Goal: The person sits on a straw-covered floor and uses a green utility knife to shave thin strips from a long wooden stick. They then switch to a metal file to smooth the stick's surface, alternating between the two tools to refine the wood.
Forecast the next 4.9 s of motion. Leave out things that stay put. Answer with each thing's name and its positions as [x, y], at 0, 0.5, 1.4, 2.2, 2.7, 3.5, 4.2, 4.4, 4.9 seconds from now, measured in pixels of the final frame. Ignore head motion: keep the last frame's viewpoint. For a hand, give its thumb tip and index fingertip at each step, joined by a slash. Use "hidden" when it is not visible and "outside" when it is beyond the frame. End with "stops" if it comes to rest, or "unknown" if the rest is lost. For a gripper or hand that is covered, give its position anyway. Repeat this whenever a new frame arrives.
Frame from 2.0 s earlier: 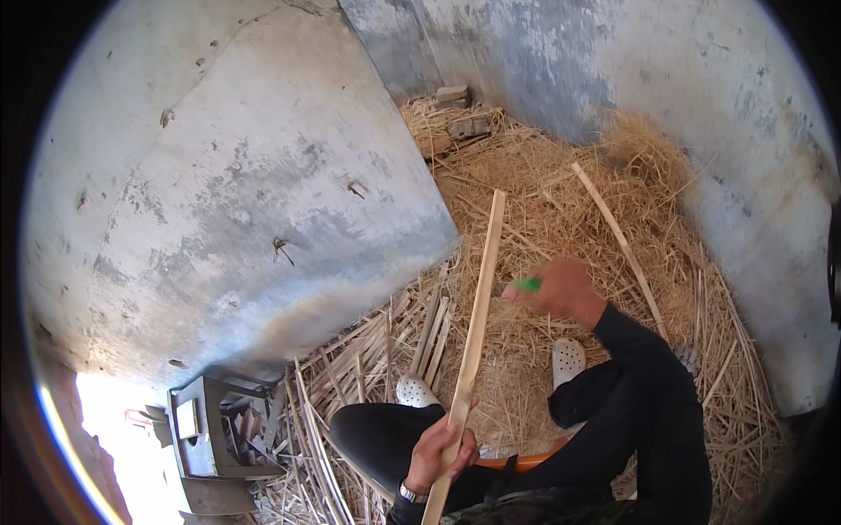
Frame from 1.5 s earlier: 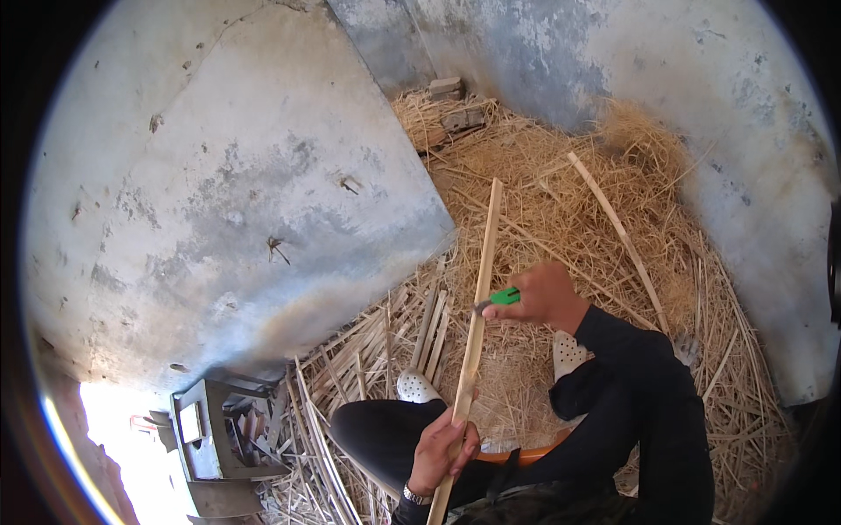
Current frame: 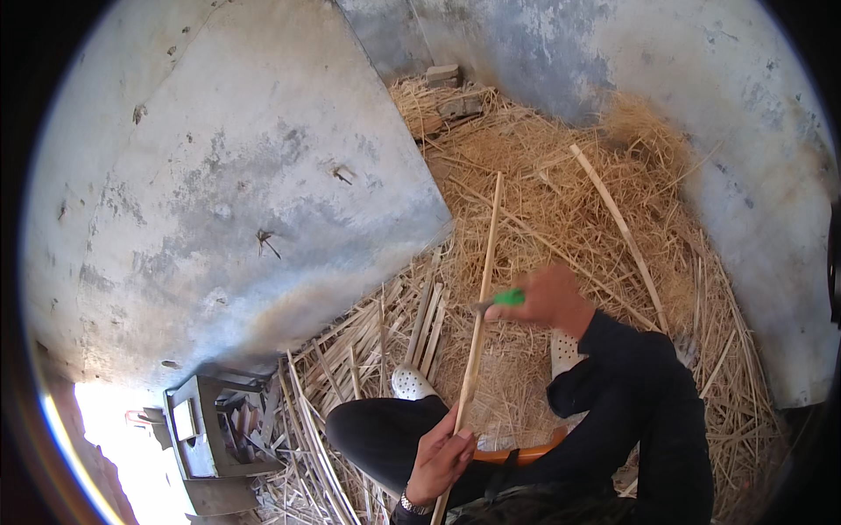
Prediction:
long flat bamboo strip: [473, 352] [475, 352] [477, 350] [474, 350] [503, 362] [467, 352] [469, 359] [467, 359] [461, 359]
green utility knife: [506, 299] [511, 282] [506, 331] [508, 283] [554, 220] [496, 328] [502, 312] [491, 351] [494, 327]
left hand: [469, 427]/[467, 394] [469, 427]/[469, 396] [466, 427]/[471, 395] [457, 421]/[465, 398] [474, 444]/[491, 431] [443, 422]/[471, 399] [445, 416]/[475, 404] [445, 422]/[470, 419] [440, 424]/[468, 420]
right hand: [492, 324]/[532, 301] [494, 307]/[533, 287] [493, 345]/[532, 321] [492, 311]/[531, 300] [538, 220]/[574, 231] [484, 345]/[522, 318] [487, 337]/[517, 311] [478, 367]/[511, 334] [478, 351]/[512, 331]

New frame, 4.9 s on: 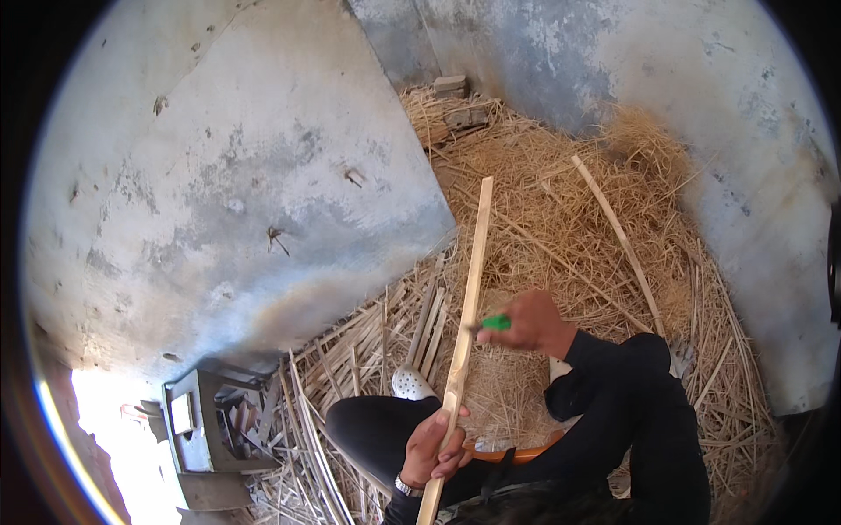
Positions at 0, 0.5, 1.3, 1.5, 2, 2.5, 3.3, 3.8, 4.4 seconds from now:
long flat bamboo strip: [461, 352] [468, 355] [474, 355] [498, 360] [464, 349] [467, 346] [466, 346] [473, 344] [473, 344]
green utility knife: [493, 323] [502, 307] [515, 283] [556, 215] [499, 309] [493, 330] [541, 250] [513, 285] [508, 292]
left hand: [440, 414]/[466, 411] [445, 415]/[472, 413] [448, 422]/[475, 422] [460, 442]/[488, 443] [445, 419]/[471, 416] [445, 415]/[472, 413] [443, 419]/[471, 416] [450, 422]/[474, 420] [447, 426]/[473, 427]
right hand: [477, 345]/[510, 328] [486, 307]/[525, 293] [498, 304]/[527, 292] [535, 220]/[565, 238] [485, 333]/[519, 313] [480, 343]/[515, 319] [519, 262]/[552, 267] [496, 308]/[530, 295] [494, 307]/[526, 294]

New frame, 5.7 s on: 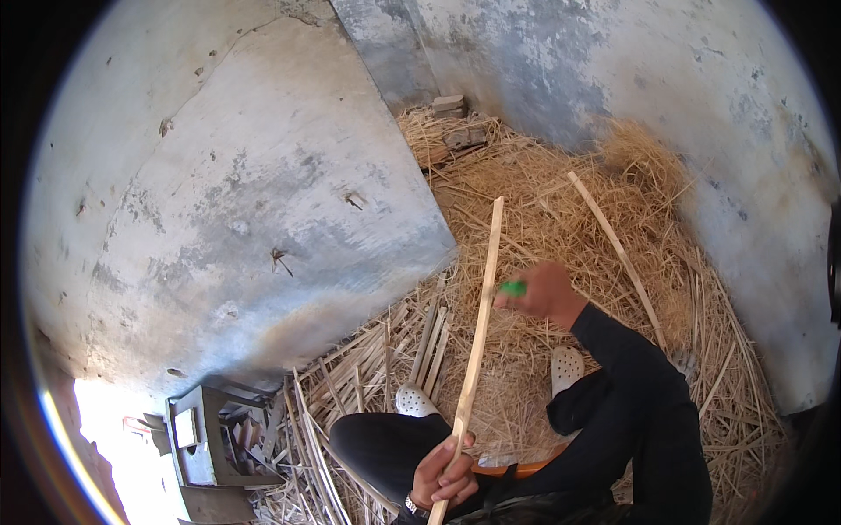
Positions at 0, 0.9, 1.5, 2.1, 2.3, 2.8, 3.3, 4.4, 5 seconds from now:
long flat bamboo strip: [473, 365] [453, 371] [461, 354] [433, 304] [342, 259] [308, 205] [374, 220] [378, 238] [365, 246]
long metal machete blade with handle: hidden hidden hidden hidden hidden hidden [599, 433] [611, 443] [649, 413]
left hand: [452, 444]/[472, 444] [434, 439]/[460, 438] [452, 383]/[473, 384] [438, 334]/[448, 335] [348, 272]/[370, 268] [323, 203]/[337, 192] [411, 238]/[409, 231] [293, 135]/[312, 126] [213, 86]/[251, 119]
right hand: [501, 298]/[532, 290] [585, 223]/[612, 250] [632, 292]/[632, 314] [593, 436]/[600, 440] [592, 453]/[598, 454] [587, 478]/[599, 471] [579, 478]/[590, 473] [604, 484]/[620, 480] [641, 459]/[649, 461]

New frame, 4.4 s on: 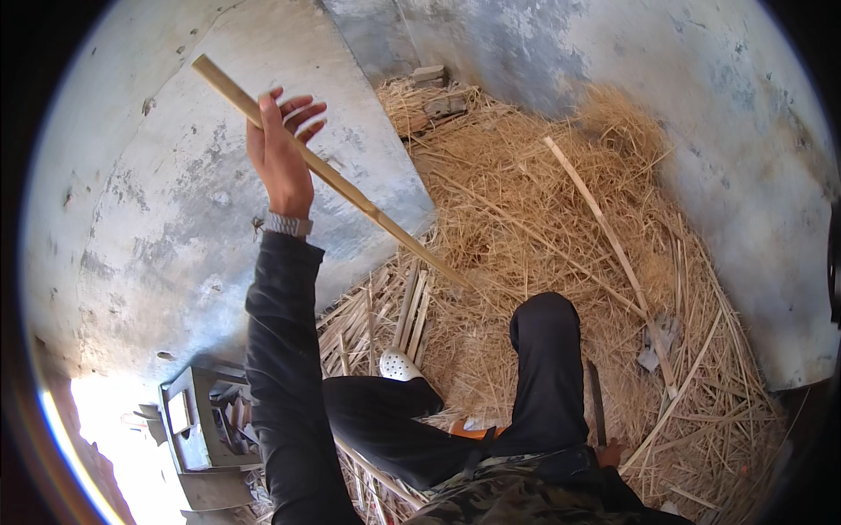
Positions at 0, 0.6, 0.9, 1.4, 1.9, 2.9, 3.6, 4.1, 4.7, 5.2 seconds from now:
long flat bamboo strip: [348, 192] [332, 194] [338, 192] [337, 186] [333, 183] [342, 193] [337, 192] [340, 194] [359, 189] [358, 182]
long metal machete blade with handle: [598, 407] [634, 373] [453, 269] [421, 291] [418, 285] [354, 248] [377, 266] [409, 287] [432, 290] [433, 280]
left hand: [266, 98]/[284, 91] [192, 59]/[226, 85] [189, 47]/[237, 78] [182, 50]/[231, 78] [180, 59]/[233, 85] [180, 57]/[229, 89] [195, 53]/[235, 88] [199, 47]/[234, 85] [215, 20]/[254, 64] outside/[269, 50]
right hand: [593, 449]/[609, 445] [627, 421]/[636, 424] [457, 378]/[470, 377] [417, 373]/[424, 375] [415, 375]/[412, 366] [367, 372]/[366, 362] [396, 408]/[406, 399] [429, 410]/[435, 405] [446, 406]/[452, 399] [449, 419]/[457, 412]

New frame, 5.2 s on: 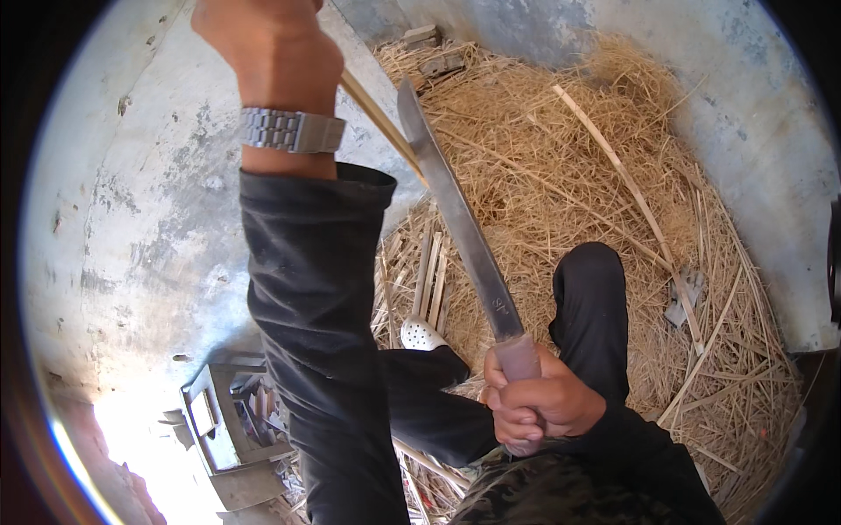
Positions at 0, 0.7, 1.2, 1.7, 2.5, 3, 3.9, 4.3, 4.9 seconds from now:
long flat bamboo strip: [374, 115] [376, 125] [367, 135] [347, 135] [349, 132] [355, 132] [394, 123] [387, 137] [349, 98]
long metal machete blade with handle: [467, 236] [447, 245] [402, 229] [420, 238] [453, 271] [435, 249] [456, 256] [511, 157] [501, 158]
right hand: [497, 398]/[505, 388] [472, 373]/[474, 364] [446, 374]/[457, 364] [454, 385]/[460, 375] [468, 379]/[477, 376] [454, 369]/[459, 361] [461, 358]/[470, 352] [473, 351]/[486, 349] [524, 342]/[532, 335]

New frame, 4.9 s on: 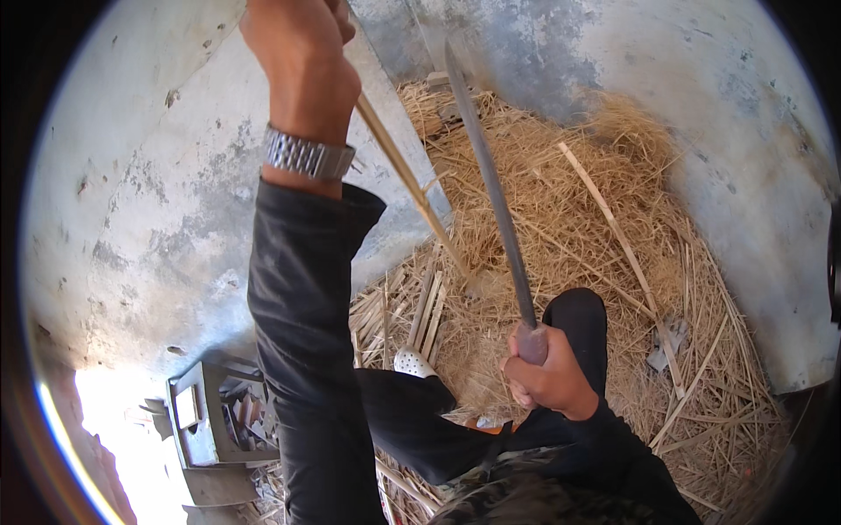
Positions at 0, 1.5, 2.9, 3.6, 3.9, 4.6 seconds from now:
long flat bamboo strip: [397, 160] [409, 170] [397, 194] [410, 175] [412, 178] [421, 170]
long metal machete blade with handle: [499, 210] [504, 206] [468, 339] [509, 235] [500, 200] [458, 243]
left hand: outside outside/[342, 42] [333, 30]/[351, 87] [273, 14]/[323, 63] [266, 20]/[325, 61] outside/[326, 60]
right hand: [506, 361]/[513, 357] [505, 341]/[511, 334] [483, 414]/[486, 416] [513, 365]/[520, 357] [482, 352]/[491, 342] [468, 348]/[474, 338]

